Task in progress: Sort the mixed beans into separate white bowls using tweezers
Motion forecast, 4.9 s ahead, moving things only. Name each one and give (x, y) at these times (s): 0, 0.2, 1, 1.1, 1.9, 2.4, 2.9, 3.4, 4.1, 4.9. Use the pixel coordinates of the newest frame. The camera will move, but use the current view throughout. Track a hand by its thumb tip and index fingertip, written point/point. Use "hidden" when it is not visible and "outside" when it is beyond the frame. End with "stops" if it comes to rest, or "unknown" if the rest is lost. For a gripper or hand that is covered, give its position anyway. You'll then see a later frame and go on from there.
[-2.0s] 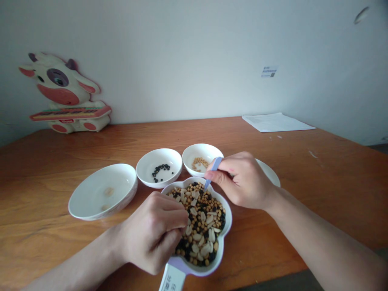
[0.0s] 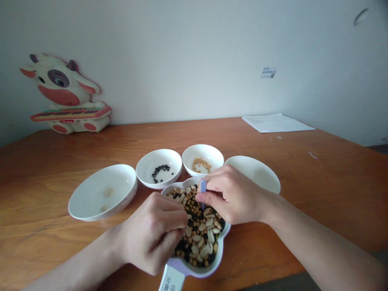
light purple tweezers: (203, 194) (201, 183) (203, 185) (202, 184) (203, 185) (219, 165) (235, 148) (218, 167) (205, 186) (203, 188)
right hand: (194, 196)/(212, 206) (195, 188)/(209, 201) (198, 187)/(217, 198) (198, 187)/(218, 199) (198, 186)/(219, 198) (214, 163)/(219, 178) (230, 146)/(238, 162) (213, 167)/(220, 182) (200, 188)/(218, 201) (197, 188)/(210, 202)

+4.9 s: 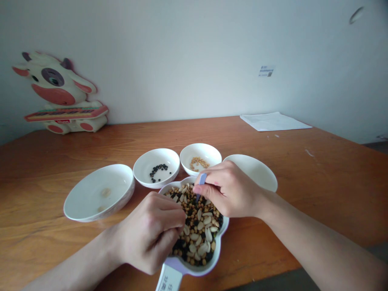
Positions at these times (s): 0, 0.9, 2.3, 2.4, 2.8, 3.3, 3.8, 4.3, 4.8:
light purple tweezers: (200, 187) (243, 140) (203, 187) (203, 187) (203, 189) (202, 188) (202, 189) (208, 182) (242, 145)
right hand: (194, 187)/(207, 201) (237, 138)/(240, 153) (197, 191)/(204, 200) (196, 191)/(205, 202) (196, 193)/(209, 205) (196, 192)/(206, 203) (196, 194)/(208, 207) (201, 182)/(212, 199) (237, 144)/(245, 158)

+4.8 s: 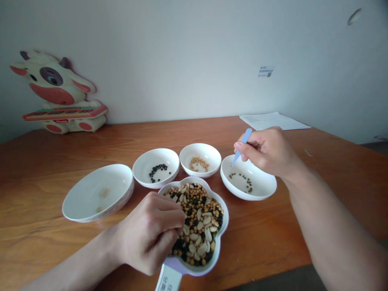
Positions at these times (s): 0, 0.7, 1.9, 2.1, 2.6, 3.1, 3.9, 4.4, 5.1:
light purple tweezers: (242, 145) (216, 168) (199, 192) (199, 192) (199, 191) (201, 190) (202, 188) (221, 165) (240, 146)
right hand: (236, 144)/(245, 158) (210, 168)/(213, 180) (192, 195)/(203, 205) (192, 196)/(202, 206) (193, 193)/(202, 204) (196, 193)/(204, 204) (195, 190)/(203, 202) (216, 162)/(220, 178) (234, 144)/(237, 157)

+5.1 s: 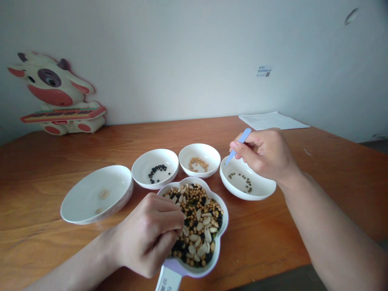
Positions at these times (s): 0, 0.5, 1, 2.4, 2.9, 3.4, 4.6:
light purple tweezers: (238, 145) (235, 148) (222, 164) (196, 190) (198, 194) (202, 192) (197, 205)
left hand: (176, 227)/(168, 246) (176, 226)/(168, 248) (176, 226)/(170, 248) (176, 228)/(167, 249) (175, 234)/(166, 251) (176, 234)/(167, 250) (167, 207)/(164, 228)
right hand: (232, 144)/(236, 157) (230, 144)/(236, 160) (216, 163)/(218, 179) (189, 195)/(191, 201) (194, 199)/(196, 206) (195, 196)/(198, 205) (190, 215)/(190, 219)

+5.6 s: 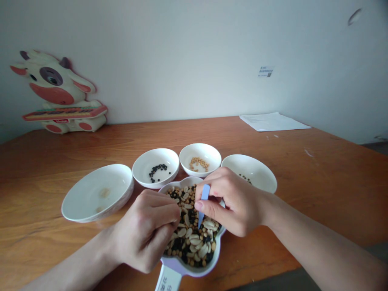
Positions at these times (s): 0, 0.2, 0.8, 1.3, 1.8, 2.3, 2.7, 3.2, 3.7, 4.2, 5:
light purple tweezers: (203, 204) (201, 201) (202, 200) (202, 200) (201, 200) (197, 197) (196, 196) (197, 198) (192, 213) (203, 199) (202, 189)
left hand: (173, 220)/(167, 240) (172, 220)/(167, 241) (172, 222)/(167, 243) (173, 224)/(167, 242) (173, 223)/(165, 242) (164, 238)/(168, 255) (170, 215)/(164, 235) (172, 223)/(165, 244) stops
right hand: (199, 207)/(218, 216) (198, 204)/(213, 214) (198, 204)/(208, 214) (198, 204)/(208, 212) (197, 204)/(209, 212) (192, 206)/(210, 211) (191, 204)/(209, 213) (189, 206)/(196, 216) (184, 220)/(190, 225) (196, 207)/(202, 218) (199, 196)/(205, 203)

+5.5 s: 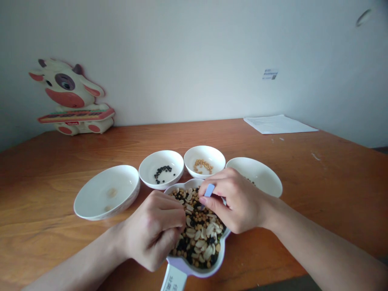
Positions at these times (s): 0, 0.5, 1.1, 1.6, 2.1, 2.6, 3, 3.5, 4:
light purple tweezers: (207, 194) (217, 184) (116, 164) (132, 167) (187, 184) (183, 191) (182, 194) (175, 201) (179, 199)
left hand: (178, 223)/(171, 241) (176, 244)/(166, 260) (155, 269)/(150, 276) (150, 259)/(144, 266) (159, 221)/(154, 240) (153, 198)/(151, 219) (158, 203)/(154, 224) (156, 202)/(154, 221) (155, 202)/(154, 220)
right hand: (204, 198)/(207, 207) (210, 191)/(216, 203) (104, 166)/(112, 181) (123, 172)/(129, 177) (186, 187)/(179, 190) (183, 191)/(177, 196) (179, 197)/(177, 201) (173, 203)/(172, 207) (180, 197)/(180, 204)

